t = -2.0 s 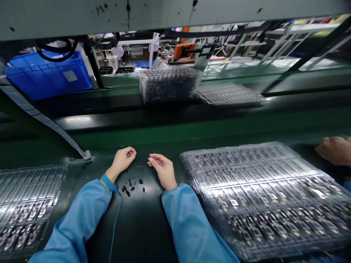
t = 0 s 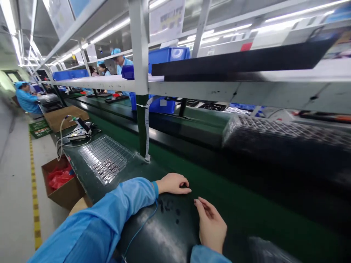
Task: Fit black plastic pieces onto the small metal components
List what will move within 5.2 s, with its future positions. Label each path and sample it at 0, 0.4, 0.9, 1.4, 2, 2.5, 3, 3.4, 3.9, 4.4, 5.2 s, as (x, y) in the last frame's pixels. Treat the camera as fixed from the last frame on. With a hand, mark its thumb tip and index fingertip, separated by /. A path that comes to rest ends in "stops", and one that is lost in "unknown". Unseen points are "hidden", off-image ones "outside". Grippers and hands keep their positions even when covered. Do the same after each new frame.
right hand: (196, 200)/(198, 198) (197, 199)/(200, 199) (197, 199)/(201, 201) (201, 202)/(206, 203) (199, 200)/(204, 201) (198, 199)/(203, 200) (198, 198)/(202, 199) stops

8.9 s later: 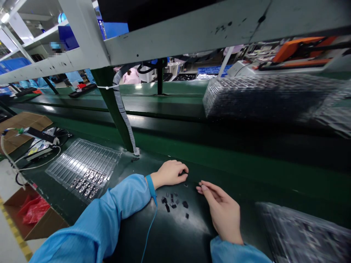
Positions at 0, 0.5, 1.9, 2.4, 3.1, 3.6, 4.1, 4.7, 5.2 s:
tiny black plastic piece: (200, 184) (200, 184) hidden hidden (213, 183) (218, 183) (219, 182) (214, 183) (216, 182)

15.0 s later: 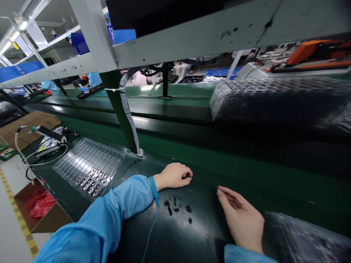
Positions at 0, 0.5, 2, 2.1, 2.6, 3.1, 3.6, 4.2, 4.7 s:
right hand: (219, 191)/(220, 187) (219, 191)/(219, 187) (218, 191)/(219, 187) (219, 191)/(220, 187) (218, 191)/(219, 187) (220, 192)/(218, 188) (224, 195)/(219, 189) stops

